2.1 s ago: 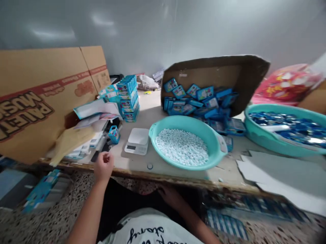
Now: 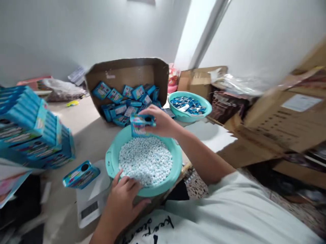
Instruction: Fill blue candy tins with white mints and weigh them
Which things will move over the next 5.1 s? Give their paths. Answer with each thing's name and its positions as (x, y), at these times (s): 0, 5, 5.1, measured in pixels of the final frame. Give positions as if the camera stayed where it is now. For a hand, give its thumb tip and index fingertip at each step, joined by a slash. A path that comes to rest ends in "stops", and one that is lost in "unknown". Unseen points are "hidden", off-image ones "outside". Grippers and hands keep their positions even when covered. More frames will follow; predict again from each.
blue candy tin: (142, 125) (131, 153) (127, 152)
teal basin of white mints: (144, 160) (145, 171) (145, 171)
left hand: (147, 193)/(144, 188) (133, 159)/(127, 144) (132, 154)/(128, 147)
right hand: (139, 129)/(137, 116) (124, 180)/(122, 173) unknown

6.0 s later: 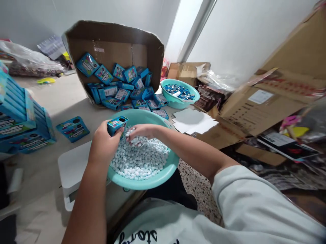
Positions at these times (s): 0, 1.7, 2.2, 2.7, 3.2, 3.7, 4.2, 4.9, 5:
blue candy tin: (117, 125) (122, 135) (120, 134) (119, 133) (118, 135) (117, 134) (114, 132) (110, 130) (111, 130)
handful of white mints: (135, 139) (129, 122) (127, 120) (125, 118) (127, 120) (129, 118) (128, 114) hidden hidden
left hand: (121, 128)/(115, 123) (126, 140)/(124, 131) unknown
right hand: (125, 141)/(127, 140) (132, 129)/(129, 127) unknown

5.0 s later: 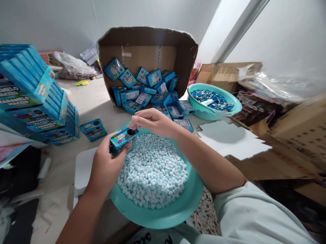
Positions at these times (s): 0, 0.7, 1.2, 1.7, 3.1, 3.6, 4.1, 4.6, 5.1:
blue candy tin: (123, 140) (123, 140) (117, 137) (118, 140) (122, 138) (122, 138) (114, 137) (133, 148) (133, 150)
handful of white mints: hidden hidden hidden hidden hidden (133, 164) (142, 137) (154, 125) (152, 128)
left hand: (130, 141)/(123, 134) (131, 141)/(123, 136) (124, 138)/(116, 132) (124, 138)/(114, 132) (126, 141)/(120, 132) (126, 141)/(119, 132) (121, 140)/(111, 130) (137, 151)/(134, 140) (137, 153)/(136, 141)
right hand: (130, 118)/(129, 130) (134, 121)/(104, 131) (134, 102)/(122, 117) unknown

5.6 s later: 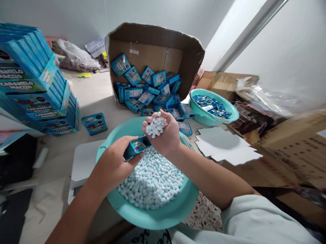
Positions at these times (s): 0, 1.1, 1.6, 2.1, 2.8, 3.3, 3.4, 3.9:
handful of white mints: (155, 126) (155, 127) (154, 126) (152, 128) (147, 131) (148, 132) (147, 133) (146, 138)
right hand: (157, 110)/(156, 116) (156, 109)/(158, 121) (154, 109)/(152, 116) (155, 107)/(155, 121) (155, 106)/(153, 122) (159, 102)/(155, 126) (159, 101)/(156, 128) (158, 102)/(154, 127)

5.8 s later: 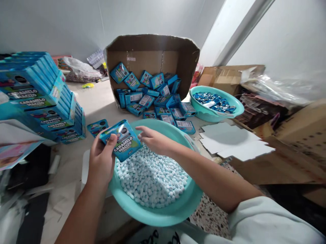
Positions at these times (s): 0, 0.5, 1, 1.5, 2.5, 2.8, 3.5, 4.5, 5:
blue candy tin: (121, 140) (116, 139) (123, 141) (133, 143) (132, 144) (132, 143) (132, 144) (132, 144) (127, 141)
handful of white mints: hidden hidden (148, 144) (150, 130) (146, 132) (147, 132) (141, 135) hidden hidden
left hand: (115, 132)/(114, 132) (112, 131)/(109, 131) (126, 134)/(120, 132) (137, 144)/(133, 138) (138, 144)/(135, 137) (138, 144)/(134, 137) (138, 143)/(133, 136) (138, 144)/(133, 135) (135, 142)/(129, 134)
right hand: (136, 137)/(131, 133) (142, 185)/(133, 164) (146, 149)/(145, 149) (141, 131)/(139, 129) (137, 135)/(137, 132) (139, 132)/(136, 131) (142, 131)/(133, 128) (137, 134)/(143, 135) (141, 129)/(133, 137)

